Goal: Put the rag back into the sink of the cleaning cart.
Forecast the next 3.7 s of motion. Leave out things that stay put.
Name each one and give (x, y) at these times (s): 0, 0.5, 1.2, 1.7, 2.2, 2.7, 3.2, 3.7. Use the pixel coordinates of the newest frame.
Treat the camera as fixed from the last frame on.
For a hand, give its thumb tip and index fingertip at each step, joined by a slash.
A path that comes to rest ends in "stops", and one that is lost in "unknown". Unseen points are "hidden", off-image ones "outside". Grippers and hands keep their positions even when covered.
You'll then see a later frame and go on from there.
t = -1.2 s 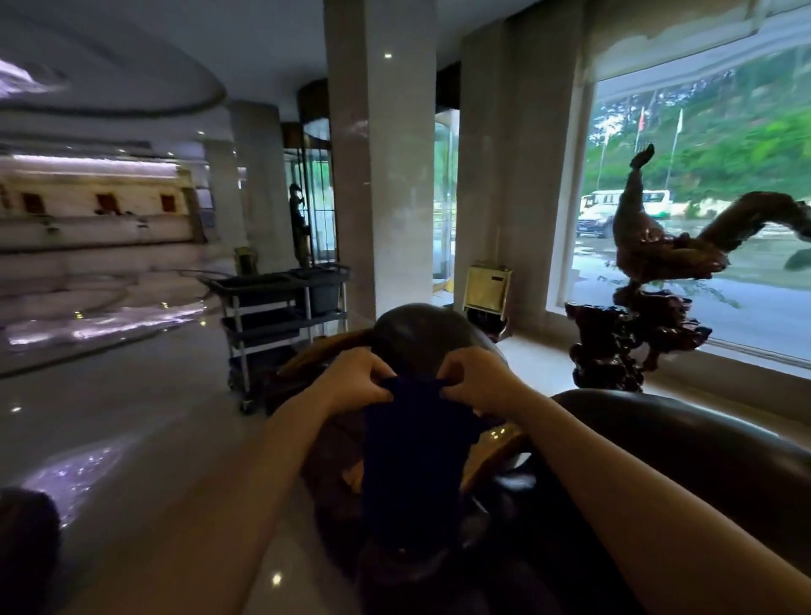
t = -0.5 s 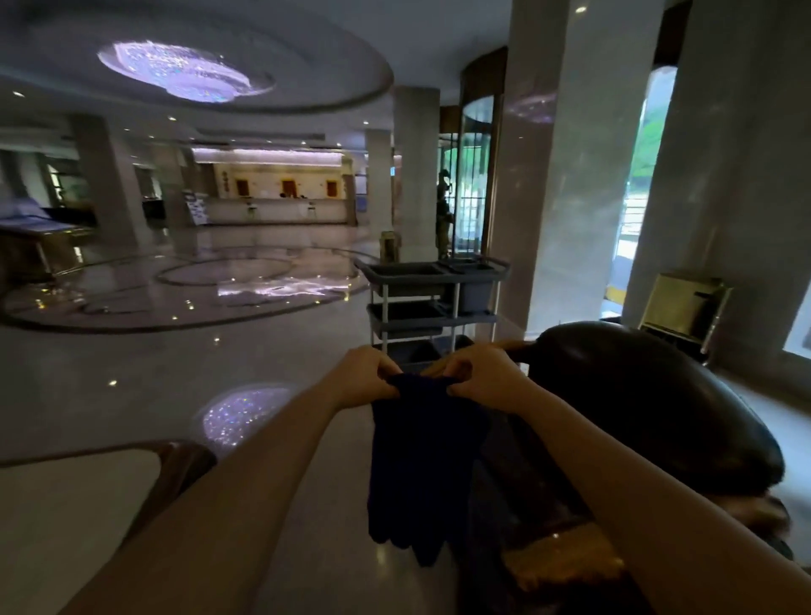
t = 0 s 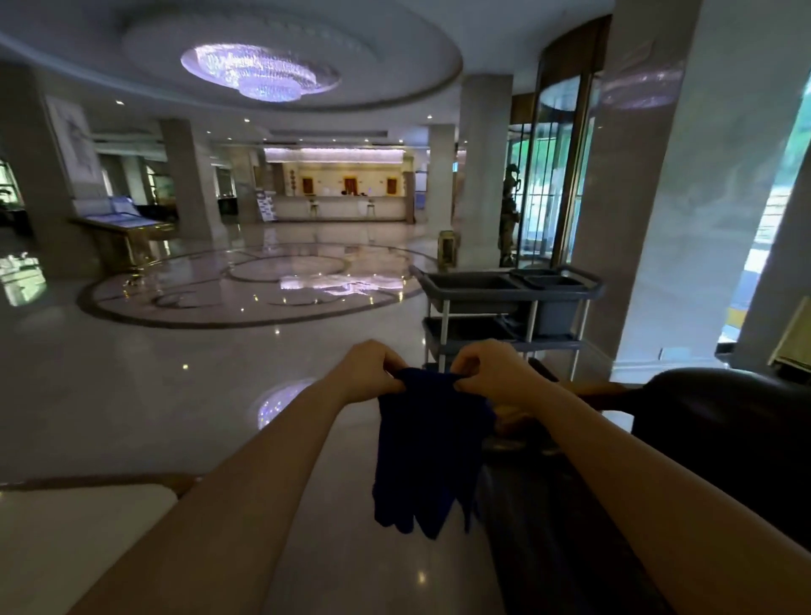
dark blue rag: (428, 446) (391, 319) (389, 267) (408, 246) (441, 244) (454, 260) (453, 284) (459, 298)
left hand: (400, 387)/(409, 379) (381, 294)/(386, 291) (381, 251)/(387, 249) (405, 229)/(409, 228) (441, 229)/(445, 228) (457, 250)/(461, 250) (460, 276)/(464, 277) (463, 293)/(467, 294)
right hand: (454, 387)/(451, 380) (411, 297)/(408, 289) (402, 253)/(400, 247) (422, 232)/(422, 230) (453, 231)/(454, 230) (466, 253)/(467, 252) (465, 281)/(466, 280) (467, 300)/(467, 296)

